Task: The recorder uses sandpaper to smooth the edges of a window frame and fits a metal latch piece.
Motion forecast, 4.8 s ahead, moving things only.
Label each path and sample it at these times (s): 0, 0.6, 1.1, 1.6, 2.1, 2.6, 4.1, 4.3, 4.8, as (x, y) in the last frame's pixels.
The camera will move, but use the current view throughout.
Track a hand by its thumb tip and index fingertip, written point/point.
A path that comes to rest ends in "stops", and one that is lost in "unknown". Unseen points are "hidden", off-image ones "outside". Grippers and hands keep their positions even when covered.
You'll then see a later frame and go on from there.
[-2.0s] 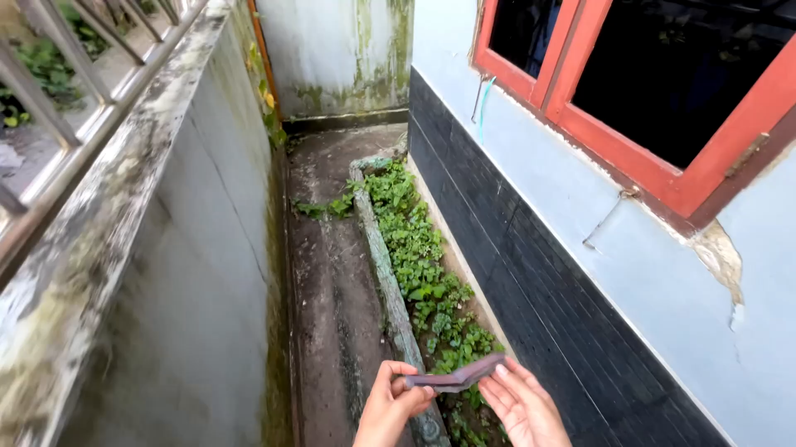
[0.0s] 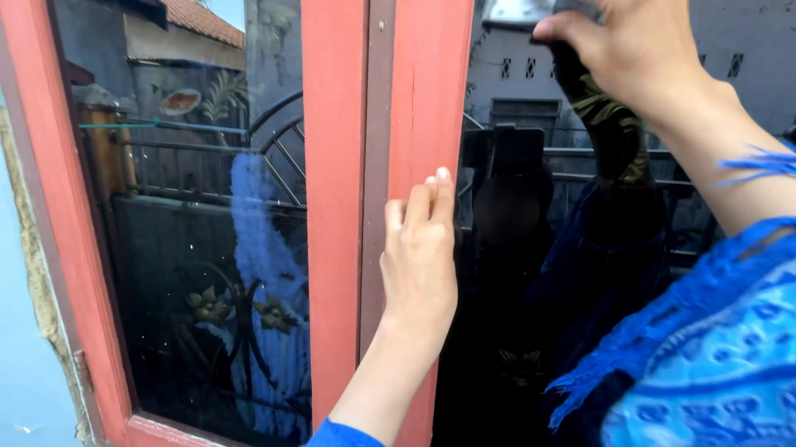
gray flexible pad with pale plastic backing: (537, 10) (498, 162) (494, 225) (503, 283) (510, 289) (510, 299) (490, 420) outside outside
left hand: (432, 233)/(440, 172) (418, 248)/(435, 181) (455, 244)/(470, 204) (463, 259)/(479, 250) (460, 269)/(471, 266) (458, 286)/(467, 277) (446, 420)/(453, 394) outside/(446, 431) outside
right hand: (549, 32)/(548, 15) (495, 187)/(495, 149) (492, 253)/(485, 211) (523, 309)/(508, 279) (540, 316)/(524, 291) (545, 325)/(524, 300) outside/(505, 420) outside outside

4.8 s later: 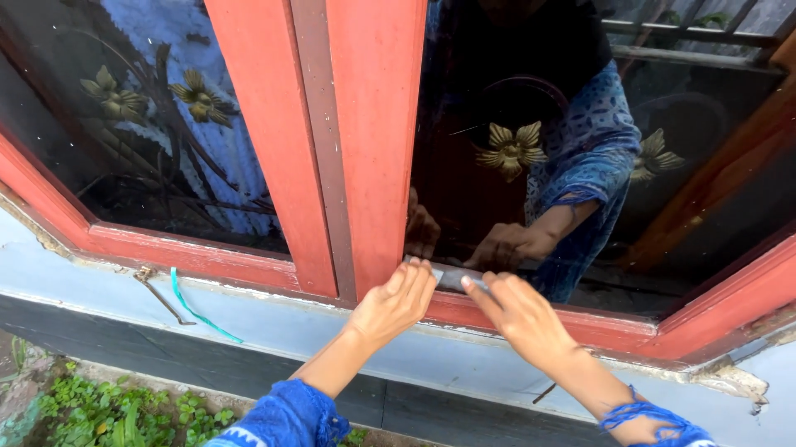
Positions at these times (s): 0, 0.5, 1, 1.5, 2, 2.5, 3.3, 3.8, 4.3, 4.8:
gray flexible pad with pale plastic backing: (456, 279) (450, 296) outside hidden outside outside (789, 17) (705, 123) (583, 272) (545, 319)
left hand: (418, 277)/(418, 265) (411, 299)/(414, 283) outside unknown
right hand: (494, 310)/(469, 278) (495, 325)/(466, 294) outside unknown

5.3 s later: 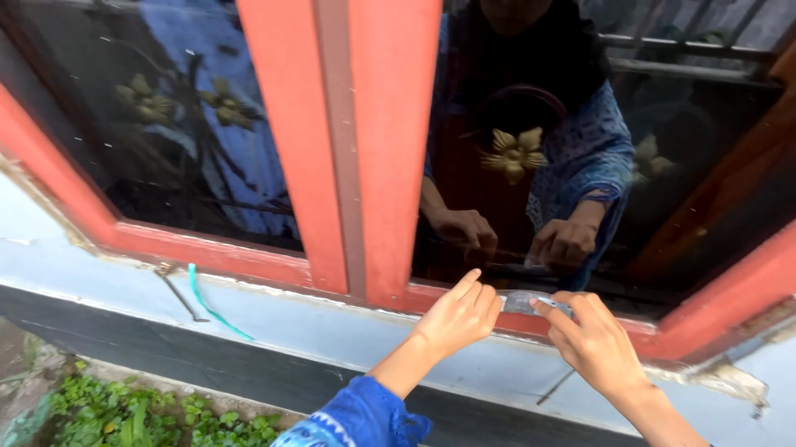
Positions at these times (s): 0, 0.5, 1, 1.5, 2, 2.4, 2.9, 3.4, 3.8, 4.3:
gray flexible pad with pale plastic backing: (519, 302) (341, 255) (306, 246) (305, 227) (277, 206) outside outside outside outside (148, 50)
left hand: (480, 304)/(479, 304) (309, 284)/(306, 255) (275, 274)/(271, 257) (269, 250)/(266, 226) (216, 193)/(220, 181) outside outside outside outside (93, 41)/(91, 23)
right hand: (552, 328)/(534, 301) (379, 265)/(356, 246) (343, 258)/(323, 236) (340, 246)/(329, 221) (323, 238)/(322, 209) outside outside outside outside (214, 71)/(189, 63)

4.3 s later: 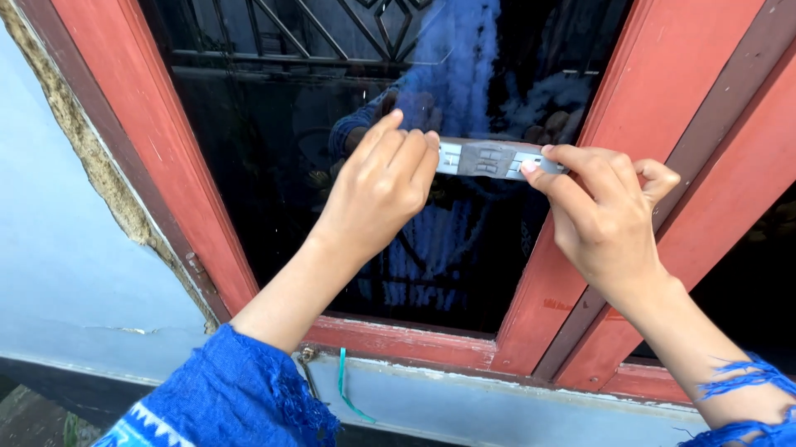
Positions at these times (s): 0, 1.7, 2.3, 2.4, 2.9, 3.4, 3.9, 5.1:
gray flexible pad with pale plastic backing: (486, 159) (394, 161) outside outside (296, 89) (317, 200) (334, 322) outside
left hand: (423, 152)/(431, 136) (324, 172)/(327, 143) outside outside (227, 82)/(230, 69) (262, 197)/(261, 194) (299, 327)/(304, 314) outside
right hand: (552, 176)/(532, 171) (446, 184)/(435, 165) unknown

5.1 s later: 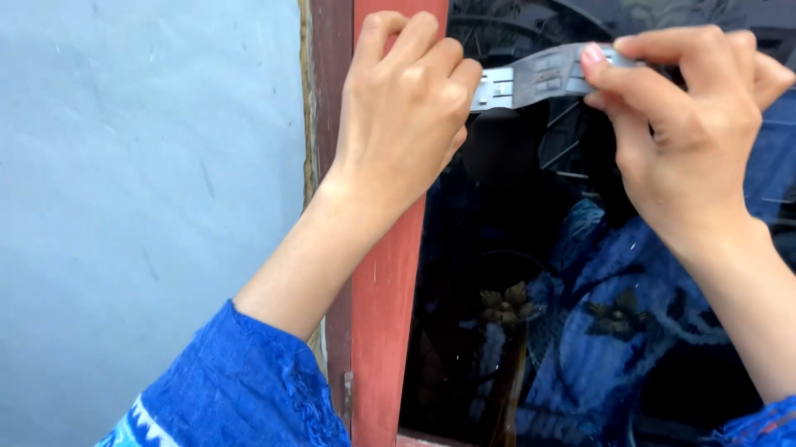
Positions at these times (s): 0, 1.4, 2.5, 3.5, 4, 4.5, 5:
gray flexible pad with pale plastic backing: (544, 76) outside outside outside outside outside outside
left hand: (441, 104)/(447, 92) outside/(417, 427) outside outside outside outside outside
right hand: (606, 138)/(593, 120) outside outside outside outside outside outside

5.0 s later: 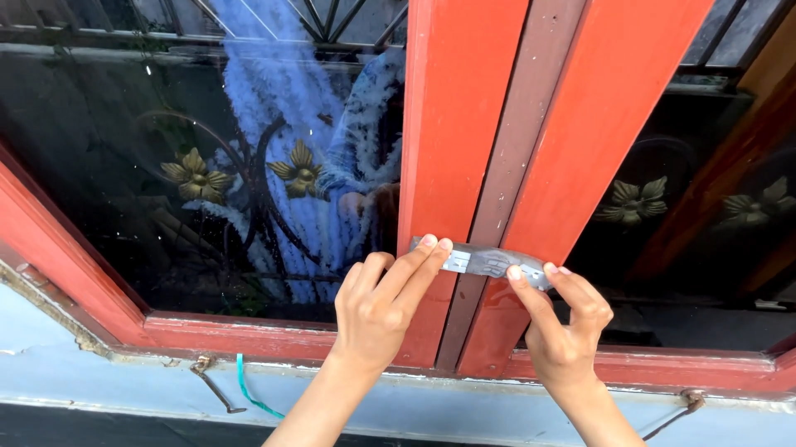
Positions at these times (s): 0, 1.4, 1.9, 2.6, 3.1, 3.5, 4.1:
gray flexible pad with pale plastic backing: (489, 262) (450, 362) (446, 391) (480, 326) outside outside (542, 76)
left hand: (418, 270)/(440, 237) (398, 375)/(416, 349) (407, 410)/(409, 389) (438, 391)/(432, 371) (426, 307)/(431, 282) (435, 319)/(432, 283) (435, 328)/(434, 287)
right hand: (537, 281)/(513, 273) (493, 389)/(471, 366) (486, 406)/(466, 383) (482, 332)/(500, 292) unknown

